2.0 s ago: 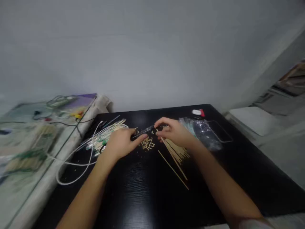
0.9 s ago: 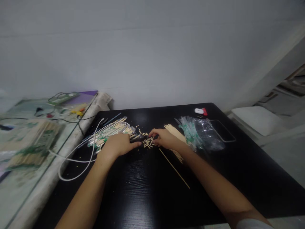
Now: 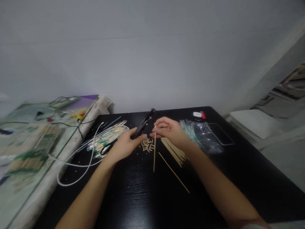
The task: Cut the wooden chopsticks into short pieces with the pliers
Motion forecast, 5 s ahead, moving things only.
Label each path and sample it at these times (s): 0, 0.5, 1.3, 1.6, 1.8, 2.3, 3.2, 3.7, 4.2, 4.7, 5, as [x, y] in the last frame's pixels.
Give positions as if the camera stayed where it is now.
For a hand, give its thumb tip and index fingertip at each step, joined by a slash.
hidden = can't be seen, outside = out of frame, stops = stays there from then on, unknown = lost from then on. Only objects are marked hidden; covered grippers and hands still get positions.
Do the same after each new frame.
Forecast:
black pliers: [142, 125] [145, 127] [146, 128] [147, 128] [146, 128] [145, 127] [134, 118] [141, 122] [143, 123] [142, 123] [133, 117]
wooden chopstick: [155, 149] [167, 149] [170, 147] [171, 148] [170, 148] [157, 142] [139, 135] hidden hidden hidden [142, 142]
left hand: [147, 135]/[144, 138] [142, 134]/[139, 131] [140, 137]/[136, 134] [140, 137]/[136, 135] [142, 135]/[138, 136] [150, 135]/[146, 141] [141, 129]/[135, 133] [143, 130]/[138, 134] [144, 132]/[140, 135] [143, 131]/[138, 134] [141, 128]/[135, 134]
right hand: [154, 129]/[155, 125] [157, 125]/[162, 120] [159, 126]/[164, 121] [158, 125]/[164, 122] [157, 125]/[164, 122] [162, 120]/[162, 117] [167, 141]/[163, 141] [168, 141]/[165, 142] [166, 142]/[164, 141] [165, 140]/[163, 140] [150, 142]/[147, 140]

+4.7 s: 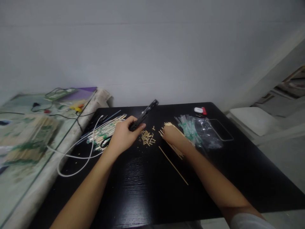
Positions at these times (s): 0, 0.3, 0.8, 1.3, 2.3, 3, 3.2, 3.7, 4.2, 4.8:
black pliers: [143, 116] [134, 110] [142, 115] [139, 129] [132, 132] [133, 133] [137, 134] [131, 144] stops
wooden chopstick: hidden [143, 136] [148, 142] [148, 142] [145, 145] [147, 146] stops
wooden chopstick: hidden [156, 141] [155, 144] [148, 143] [145, 146] [147, 148] stops
left hand: [144, 125]/[139, 128] [143, 122]/[136, 128] [147, 125]/[143, 128] [144, 134]/[141, 134] [145, 139]/[137, 139] [147, 141]/[139, 142] [144, 143]/[139, 140] [125, 151]/[128, 138] [127, 151]/[128, 139] [123, 152]/[127, 141]
right hand: [165, 135]/[163, 135] [151, 136]/[147, 134] [143, 137]/[141, 135] [145, 142]/[144, 143] [145, 150]/[145, 154] [144, 147]/[140, 146] [144, 145]/[140, 148] [143, 146]/[143, 149] stops

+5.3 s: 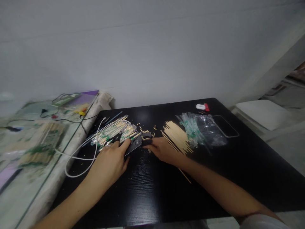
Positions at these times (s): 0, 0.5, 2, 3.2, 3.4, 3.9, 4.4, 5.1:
black pliers: [134, 144] [134, 144] [143, 150] [141, 151] [141, 150] [135, 141] stops
wooden chopstick: [150, 149] [150, 149] [163, 160] [163, 168] [165, 166] [164, 158] [173, 146] [175, 148]
left hand: [125, 154]/[128, 142] [117, 153]/[126, 143] [146, 151]/[141, 158] [142, 150]/[136, 160] [141, 147]/[135, 158] [134, 142]/[129, 153] [135, 142]/[133, 153] [136, 143]/[133, 154]
right hand: [144, 146]/[143, 147] [144, 146]/[144, 148] [152, 151]/[152, 151] [151, 158]/[145, 147] [153, 155]/[147, 142] [155, 144]/[151, 136] [165, 134]/[163, 130] [168, 141]/[166, 139]

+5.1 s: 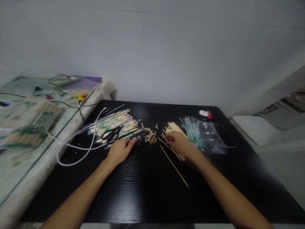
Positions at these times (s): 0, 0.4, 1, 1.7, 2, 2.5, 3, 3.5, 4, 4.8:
black pliers: [135, 139] [136, 140] [136, 141] [135, 141] [141, 130] [156, 119] [157, 122] [157, 122] [156, 123] [154, 123]
wooden chopstick: [173, 149] [173, 151] hidden hidden hidden [177, 144] [178, 144] [178, 144] stops
wooden chopstick: [174, 166] [174, 166] [174, 166] [175, 159] [168, 149] stops
left hand: [135, 138]/[130, 149] [137, 139]/[130, 150] [137, 140]/[130, 150] [137, 140]/[130, 150] [137, 131]/[135, 141] [153, 124]/[148, 122] [154, 128]/[148, 128] [154, 128]/[148, 128] [154, 127]/[147, 130] [153, 127]/[144, 135]
right hand: [167, 141]/[165, 140] [166, 145]/[165, 144] [166, 145]/[166, 145] [167, 152]/[163, 153] [161, 133]/[155, 135] [170, 122]/[167, 126] [170, 123]/[169, 128] [170, 123]/[168, 128] [169, 123]/[168, 130] [166, 122]/[166, 131]

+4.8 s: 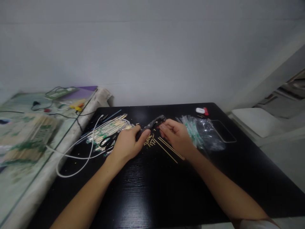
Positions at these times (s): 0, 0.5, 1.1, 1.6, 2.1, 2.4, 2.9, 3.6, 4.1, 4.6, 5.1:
black pliers: [150, 126] [150, 126] [149, 130] [149, 127] [149, 127] [149, 127] [148, 128] [146, 132] [144, 134] [142, 134] [139, 126]
wooden chopstick: [172, 146] [171, 147] [170, 149] [170, 149] [170, 149] [170, 149] [169, 150] [165, 157] [160, 158] [161, 157] [160, 153]
left hand: [149, 130]/[141, 139] [148, 130]/[141, 135] [145, 133]/[141, 137] [145, 130]/[138, 140] [145, 130]/[139, 139] [146, 130]/[138, 139] [146, 130]/[136, 141] [147, 134]/[135, 143] [147, 135]/[134, 146] [145, 135]/[130, 145] [143, 129]/[132, 138]
right hand: [160, 124]/[161, 133] [158, 126]/[159, 133] [158, 131]/[158, 139] [156, 128]/[156, 134] [157, 128]/[155, 136] [157, 129]/[155, 136] [155, 127]/[153, 134] [155, 139]/[155, 132] [152, 140]/[152, 134] [152, 140]/[152, 134] [152, 136]/[152, 131]

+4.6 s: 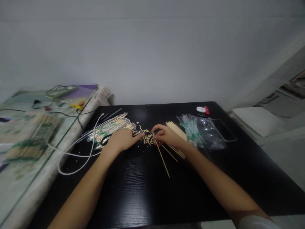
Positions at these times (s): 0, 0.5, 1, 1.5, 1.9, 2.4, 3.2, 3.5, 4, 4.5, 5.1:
black pliers: [142, 133] [139, 125] [145, 125] [145, 126] [145, 126] [145, 126] [124, 109] [120, 108] [138, 118] [144, 121] [142, 119]
wooden chopstick: [162, 155] [160, 151] [166, 150] [167, 149] [168, 148] [167, 148] [149, 122] [142, 128] [144, 140] [148, 142] [148, 141]
wooden chopstick: [166, 150] [166, 150] [166, 150] [166, 150] [166, 150] [166, 150] [166, 150] [166, 150] [164, 147] [150, 143] [148, 143]
left hand: [145, 133]/[130, 143] [143, 128]/[132, 136] [140, 132]/[136, 129] [138, 132]/[135, 131] [139, 132]/[135, 130] [139, 133]/[135, 133] [137, 121]/[134, 121] [135, 120]/[131, 123] [142, 128]/[138, 131] [147, 131]/[144, 133] [145, 130]/[143, 129]
right hand: [152, 138]/[152, 133] [152, 135]/[152, 130] [156, 127]/[156, 127] [155, 128]/[155, 129] [155, 128]/[156, 129] [155, 129]/[154, 127] [161, 120]/[165, 121] [161, 140]/[161, 139] [162, 142]/[159, 141] [145, 142]/[144, 142] [147, 141]/[145, 143]

